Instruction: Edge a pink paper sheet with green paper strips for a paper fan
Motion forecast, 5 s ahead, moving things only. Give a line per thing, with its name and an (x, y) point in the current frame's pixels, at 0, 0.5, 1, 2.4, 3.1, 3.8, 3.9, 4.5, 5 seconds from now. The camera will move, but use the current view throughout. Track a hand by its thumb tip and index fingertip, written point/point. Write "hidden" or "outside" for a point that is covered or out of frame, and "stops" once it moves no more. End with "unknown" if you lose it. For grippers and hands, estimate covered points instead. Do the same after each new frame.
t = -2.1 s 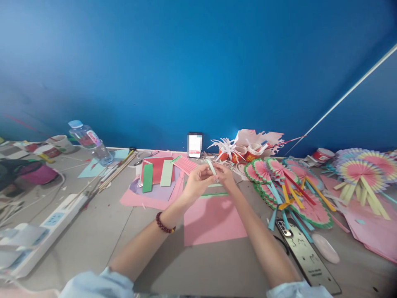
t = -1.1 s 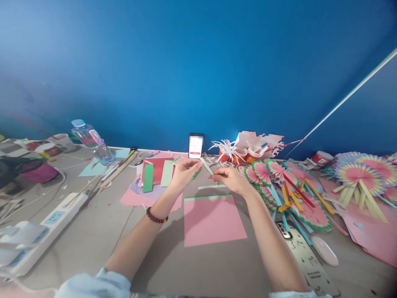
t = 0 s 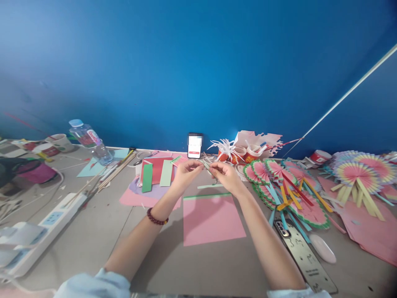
thin green paper strip: (205, 165) (206, 166) (209, 180) (209, 154) (188, 152) (199, 162) (204, 167) (223, 210) (221, 214)
white tape backing strip: hidden hidden hidden (228, 156) (229, 132) (228, 143) hidden hidden hidden
left hand: (206, 166)/(204, 168) (205, 167)/(205, 169) (205, 170)/(208, 171) (187, 155)/(187, 157) (182, 151)/(183, 154) (196, 160)/(195, 163) (202, 166)/(201, 168) (214, 198)/(212, 199) (191, 217)/(196, 211)
right hand: (209, 168)/(208, 169) (211, 167)/(206, 166) (211, 168)/(207, 167) (248, 155)/(249, 158) (231, 145)/(228, 144) (228, 144)/(225, 144) (223, 148)/(218, 150) (222, 203)/(220, 213) (220, 220)/(221, 219)

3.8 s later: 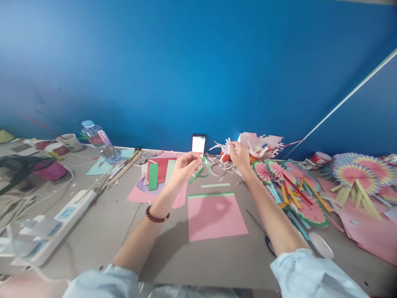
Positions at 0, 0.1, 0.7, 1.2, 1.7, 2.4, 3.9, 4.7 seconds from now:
thin green paper strip: (204, 162) (209, 167) (227, 207) (224, 211) (224, 217) (217, 197) (209, 212) (209, 213)
pink paper sheet with green edge: (216, 216) (216, 216) (216, 216) (213, 217) (215, 213) (217, 191) stops
left hand: (202, 160)/(201, 163) (207, 166)/(206, 167) (219, 196)/(217, 197) (195, 215)/(200, 209) (197, 238)/(202, 228) (199, 212)/(204, 200) (197, 228)/(201, 218) (198, 228)/(202, 216)
right hand: (231, 145)/(228, 145) (226, 149)/(222, 151) (226, 200)/(224, 210) (224, 217)/(224, 217) (232, 213)/(233, 211) (212, 193)/(214, 193) (204, 207)/(206, 209) (203, 206)/(207, 209)

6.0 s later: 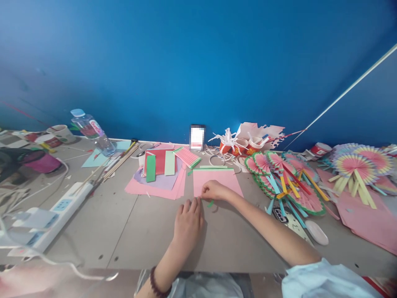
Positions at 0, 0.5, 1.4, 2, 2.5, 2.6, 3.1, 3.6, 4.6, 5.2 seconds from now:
left hand: (199, 212)/(202, 198) (198, 213)/(201, 199) (197, 213)/(200, 199) (196, 213)/(200, 199) (198, 208)/(198, 201) (202, 207)/(205, 197) (210, 212)/(210, 197) stops
right hand: (203, 198)/(205, 200) (215, 198)/(214, 196) (218, 198)/(217, 197) (219, 198)/(217, 197) (218, 198)/(216, 197) (217, 198)/(216, 197) (217, 198)/(216, 197) (228, 197)/(226, 196) (216, 208)/(212, 197) (231, 207)/(227, 197)

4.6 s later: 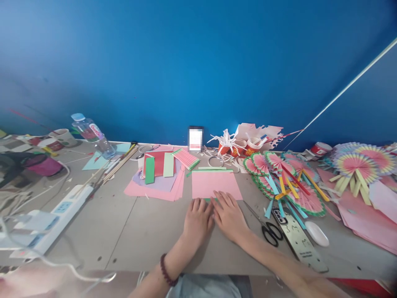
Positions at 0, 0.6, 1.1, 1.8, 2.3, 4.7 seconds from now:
folded green paper: (150, 170) (150, 170) (150, 170) (149, 165) (149, 166) (179, 171)
left hand: (211, 214)/(213, 200) (209, 213)/(211, 199) (203, 214)/(205, 200) (159, 171)/(154, 168) (154, 173)/(148, 164) (181, 174)/(181, 177)
right hand: (215, 210)/(210, 199) (230, 209)/(225, 198) (225, 210)/(217, 198) stops

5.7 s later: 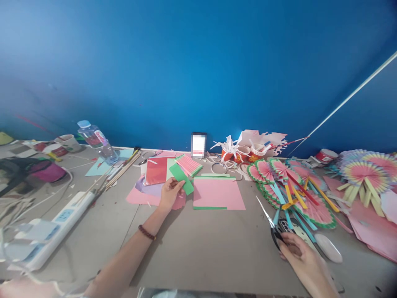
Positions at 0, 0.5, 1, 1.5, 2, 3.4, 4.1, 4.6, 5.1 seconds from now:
folded green paper: (182, 178) (189, 183) (197, 219) (200, 227) (204, 213) (191, 183) stops
black-handled scissors: (274, 227) (234, 200) (230, 202) (224, 203) (225, 199) (211, 210) (209, 214) stops
left hand: (185, 182)/(179, 182) (186, 189)/(189, 184) (204, 208)/(211, 203) (208, 221)/(214, 217) (204, 213)/(207, 197) (192, 187)/(189, 179) (193, 187)/(188, 180) stops
right hand: (277, 241)/(278, 238) (228, 204)/(223, 202) (215, 206)/(220, 197) (213, 215)/(213, 202) (215, 209)/(216, 198) (204, 214)/(207, 215) (202, 220)/(208, 223) stops

